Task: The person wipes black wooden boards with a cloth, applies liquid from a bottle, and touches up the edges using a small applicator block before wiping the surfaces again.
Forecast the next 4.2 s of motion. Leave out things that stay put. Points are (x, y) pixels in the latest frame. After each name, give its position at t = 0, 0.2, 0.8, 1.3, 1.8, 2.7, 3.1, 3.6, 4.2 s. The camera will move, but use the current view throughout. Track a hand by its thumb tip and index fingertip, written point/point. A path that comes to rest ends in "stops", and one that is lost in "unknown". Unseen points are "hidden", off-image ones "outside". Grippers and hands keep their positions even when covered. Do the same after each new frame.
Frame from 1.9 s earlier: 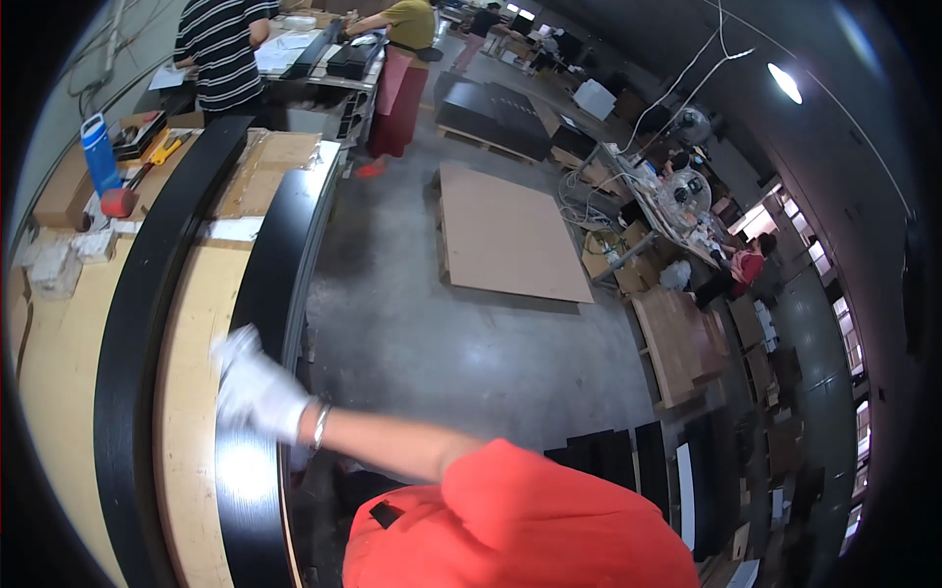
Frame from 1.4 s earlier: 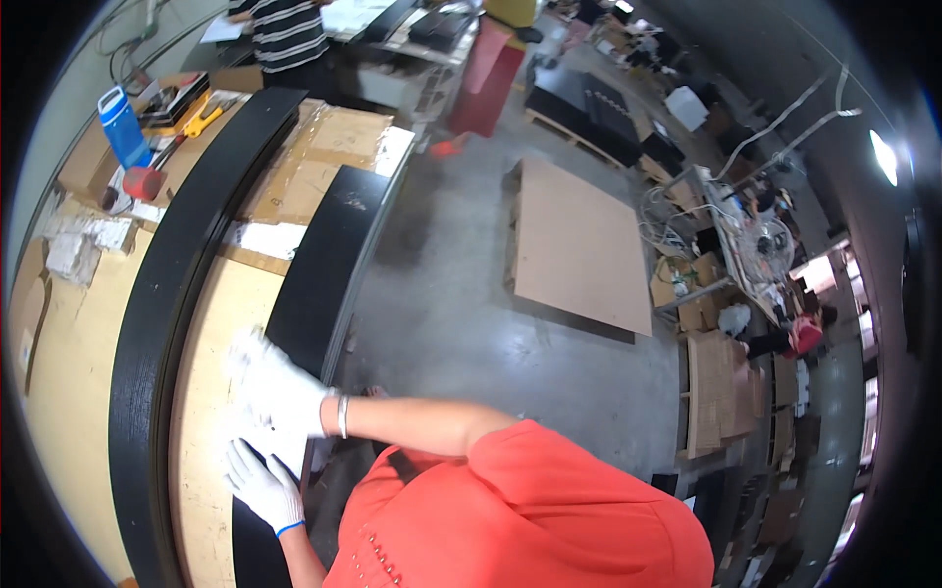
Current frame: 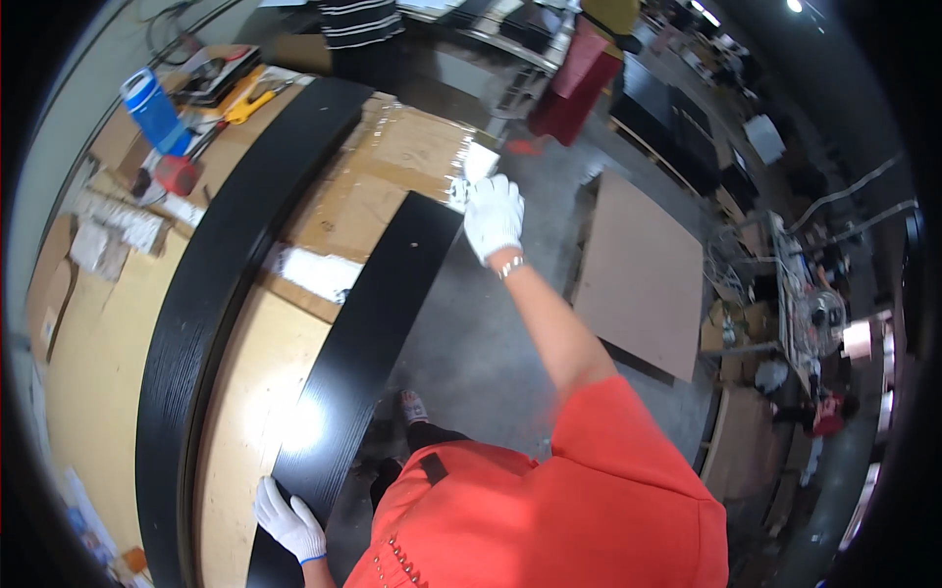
crumpled white cloth: (477, 191) (283, 400) (153, 399) (236, 201) (366, 83) (413, 213) (411, 234) (337, 290) (345, 388)
left hand: (293, 500)/(265, 480) (300, 466)/(254, 442) (158, 432)/(142, 421) (160, 419)/(145, 412) (158, 416)/(145, 412) (193, 429)/(179, 411) (322, 420)/(300, 393) (321, 415)/(283, 385) (350, 395)/(335, 369)
right hand: (465, 200)/(467, 202) (280, 412)/(264, 387) (163, 417)/(160, 407) (241, 207)/(243, 203) (369, 84)/(378, 78) (419, 222)/(421, 216) (427, 235)/(426, 236) (350, 300)/(342, 297) (354, 303)/(357, 299)

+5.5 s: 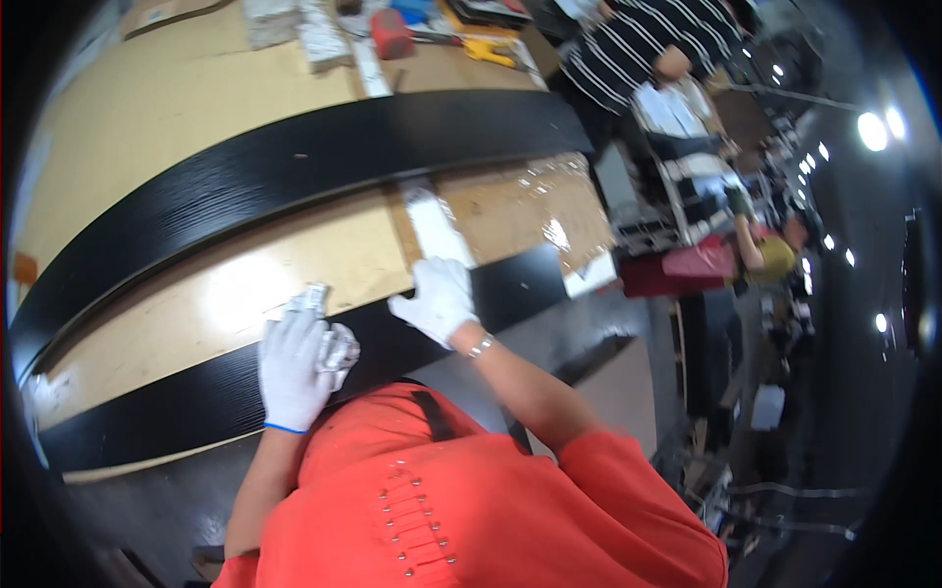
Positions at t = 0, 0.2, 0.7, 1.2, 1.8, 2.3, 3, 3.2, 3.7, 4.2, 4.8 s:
crumpled white cloth: (330, 338) (346, 331) (116, 411) (90, 418) hidden hidden (96, 501) (91, 496) hidden hidden (91, 509)
left hand: (326, 353)/(320, 327) (350, 353)/(339, 329) (128, 416)/(129, 412) (90, 436)/(88, 430) (57, 446)/(53, 436) unknown
right hand: (400, 296)/(421, 286) (416, 292)/(431, 287) (251, 405)/(231, 348) (183, 453)/(139, 417) (190, 454)/(146, 414) (188, 453)/(148, 413) unknown

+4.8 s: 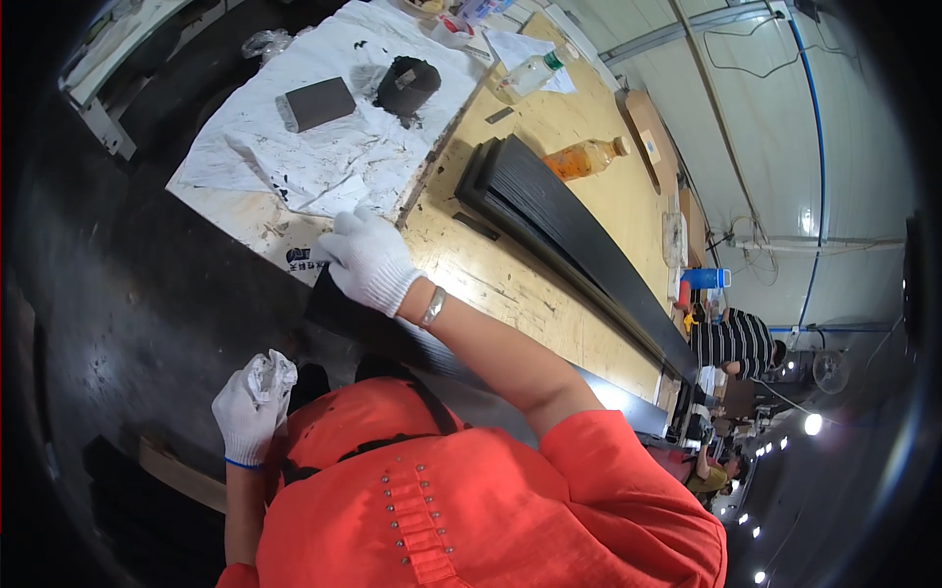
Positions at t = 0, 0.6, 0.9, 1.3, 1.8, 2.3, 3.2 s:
crumpled white cloth: (269, 376) (251, 369) (249, 369) (249, 369) (248, 367) (249, 356) (258, 274)
small gray applicator block: (351, 255) (329, 252) (318, 251) (290, 315) (323, 258) (344, 236) (492, 314)
left hand: (276, 378)/(260, 362) (256, 370)/(244, 357) (254, 366)/(241, 356) (251, 363)/(239, 351) (250, 361)/(239, 347) (250, 353)/(238, 337) (258, 264)/(261, 241)
right hand: (333, 272)/(320, 268) (333, 270)/(321, 270) (344, 247)/(330, 238) (309, 307)/(299, 306) (334, 276)/(320, 273) (347, 247)/(349, 240) (473, 318)/(475, 320)

